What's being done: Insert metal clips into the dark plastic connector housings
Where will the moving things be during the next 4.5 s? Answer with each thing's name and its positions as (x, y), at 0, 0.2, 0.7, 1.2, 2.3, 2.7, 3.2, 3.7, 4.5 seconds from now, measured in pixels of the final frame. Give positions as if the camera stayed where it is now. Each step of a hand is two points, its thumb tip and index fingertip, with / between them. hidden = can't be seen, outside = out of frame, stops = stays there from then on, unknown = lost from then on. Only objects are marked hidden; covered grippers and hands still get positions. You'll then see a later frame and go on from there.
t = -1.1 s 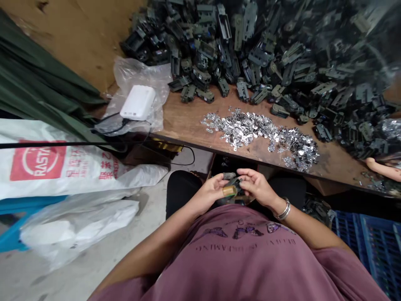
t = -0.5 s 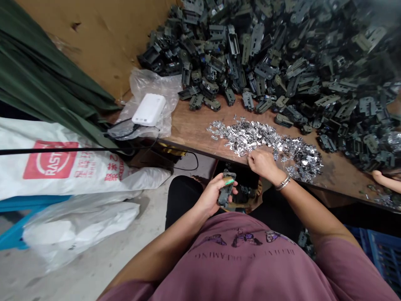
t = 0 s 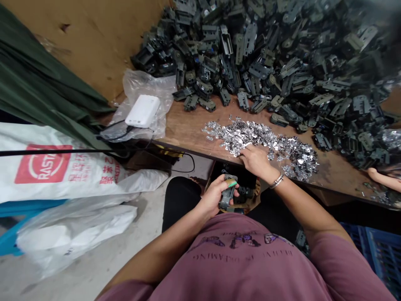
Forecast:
dark plastic connector housing: (227, 192) (225, 191) (232, 188) (236, 180) (220, 189) (226, 193) hidden hidden hidden
dark plastic connector housing: (279, 120) (279, 120) (279, 120) (279, 120) (279, 120) (279, 120) (278, 119) (251, 168) (249, 178)
left hand: (235, 181)/(233, 181) (233, 180)/(231, 181) (239, 178)/(235, 176) (243, 187)/(240, 178) (218, 168)/(224, 177) (235, 183)/(230, 189) (252, 182)/(246, 184) (256, 173)/(250, 170) (256, 184)/(246, 177)
right hand: (243, 156)/(242, 156) (248, 157)/(248, 159) (250, 160)/(252, 162) (242, 179)/(239, 180) (248, 191)/(243, 191) (274, 154)/(273, 150) (286, 123)/(282, 123) (264, 165)/(256, 161) (263, 166)/(263, 169)

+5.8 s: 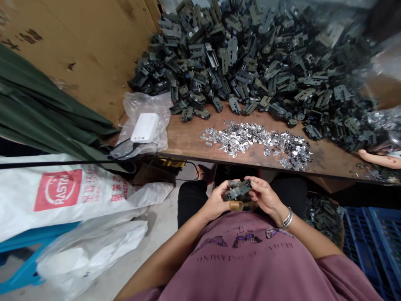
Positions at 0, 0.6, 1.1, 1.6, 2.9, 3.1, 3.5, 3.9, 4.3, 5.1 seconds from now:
dark plastic connector housing: (239, 190) (216, 186) (217, 182) (237, 174) (213, 181) (219, 185) hidden hidden hidden hidden
dark plastic connector housing: (250, 107) (250, 107) (250, 107) (250, 107) (250, 107) (250, 107) (247, 109) (237, 125) (239, 168) (244, 170)
left hand: (242, 200)/(240, 185) (230, 180)/(229, 179) (230, 178)/(230, 174) (244, 185)/(243, 174) (218, 167)/(225, 176) (234, 180)/(230, 185) (242, 174)/(236, 176) (231, 160)/(241, 168) (248, 170)/(245, 172) (256, 174)/(251, 177)
right hand: (248, 183)/(244, 180) (245, 153)/(248, 155) (246, 154)/(249, 159) (243, 175)/(242, 177) (251, 174)/(248, 173) (255, 158)/(252, 158) (251, 114)/(248, 105) (241, 131)/(239, 130) (267, 154)/(266, 154) (272, 160)/(270, 158)

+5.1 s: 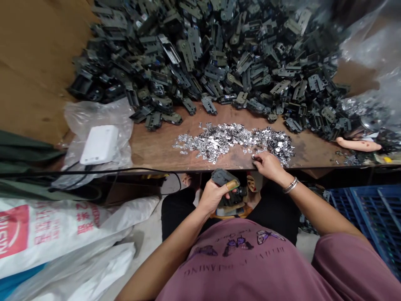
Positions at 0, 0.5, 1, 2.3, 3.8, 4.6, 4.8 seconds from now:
dark plastic connector housing: (225, 179) (229, 172) (232, 161) (227, 183) (211, 195) (204, 194) (210, 193)
small silver metal clip: (253, 157) (249, 154) (241, 158) (237, 178) hidden hidden hidden
left hand: (237, 182)/(234, 185) (242, 176)/(238, 172) (244, 166)/(240, 164) (241, 189)/(233, 177) (217, 198)/(218, 189) (211, 183)/(210, 182) (216, 185)/(215, 181)
right hand: (256, 161)/(254, 158) (250, 158)/(250, 156) (242, 159)/(241, 162) (241, 179)/(238, 182) (222, 188)/(219, 182) (237, 159)/(240, 162) (243, 158)/(243, 159)

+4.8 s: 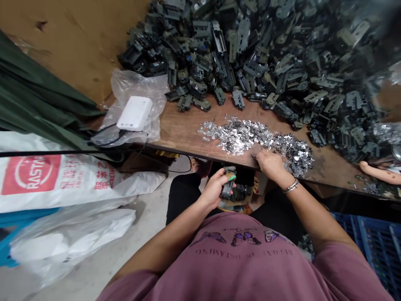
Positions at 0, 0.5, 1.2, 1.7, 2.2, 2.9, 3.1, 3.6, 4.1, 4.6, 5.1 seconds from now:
dark plastic connector housing: (227, 183) (234, 186) (241, 177) (241, 177) (242, 177) (234, 175) (232, 179) (242, 178) hidden hidden hidden
dark plastic connector housing: (284, 111) (284, 111) (284, 111) (284, 111) (284, 111) (284, 111) (284, 111) (284, 111) (283, 109) (259, 173) (255, 165)
left hand: (234, 177)/(232, 173) (242, 178)/(238, 177) (247, 185)/(247, 175) (247, 187)/(243, 178) (249, 186)/(243, 177) (244, 165)/(239, 166) (231, 156)/(237, 165) (249, 177)/(245, 181) (247, 178)/(242, 178) (259, 163)/(258, 173) (264, 172)/(255, 166)
right hand: (260, 158)/(260, 160) (256, 156)/(256, 157) (247, 178)/(244, 178) (249, 180)/(243, 179) (249, 178)/(242, 174) (261, 181)/(256, 178) (261, 180)/(256, 178) (280, 151)/(276, 148) (281, 116)/(288, 110) (271, 164)/(264, 156) (269, 159)/(265, 160)

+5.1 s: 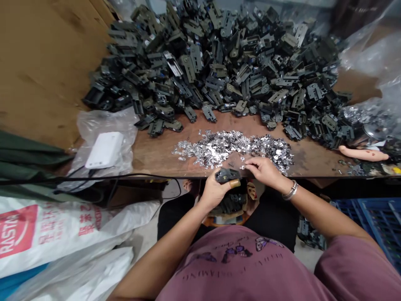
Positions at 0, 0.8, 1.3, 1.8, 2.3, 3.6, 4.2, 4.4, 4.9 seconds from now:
dark plastic connector housing: (228, 176) (227, 195) (225, 198) (223, 204) (221, 203) (219, 207) (213, 193) (217, 197) (216, 196)
left hand: (240, 181)/(231, 176) (240, 203)/(232, 192) (234, 204)/(226, 194) (234, 212)/(227, 201) (232, 212)/(225, 200) (230, 216)/(224, 206) (227, 200)/(214, 189) (228, 202)/(217, 192) (220, 196)/(224, 188)
right hand: (246, 166)/(243, 167) (243, 195)/(234, 196) (244, 196)/(238, 193) (240, 203)/(231, 201) (237, 203)/(231, 200) (235, 208)/(227, 203) (241, 190)/(238, 178) (232, 192)/(229, 186) (227, 189)/(224, 180)

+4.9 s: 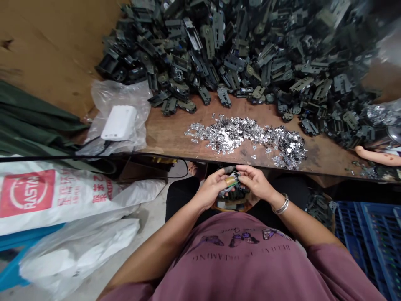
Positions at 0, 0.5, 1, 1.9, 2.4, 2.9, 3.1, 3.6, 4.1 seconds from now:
dark plastic connector housing: (231, 180) (219, 181) (230, 175) (221, 182) (225, 185) hidden hidden hidden hidden
dark plastic connector housing: (286, 115) (286, 115) (286, 115) (286, 115) (286, 115) (284, 112) (284, 119) (241, 165) (239, 171)
left hand: (234, 181)/(236, 174) (225, 170)/(223, 167) (239, 184)/(236, 173) (224, 176)/(223, 180) (233, 181)/(228, 186) (235, 177)/(233, 178) (243, 177)/(238, 182) (249, 171)/(243, 166) (247, 178)/(239, 171)
right hand: (240, 175)/(237, 167) (243, 156)/(245, 160) (237, 175)/(235, 177) (241, 188)/(236, 187) (268, 153)/(265, 150) (283, 119)/(292, 116) (284, 121)/(290, 118) (258, 155)/(255, 155) (255, 168)/(253, 171)

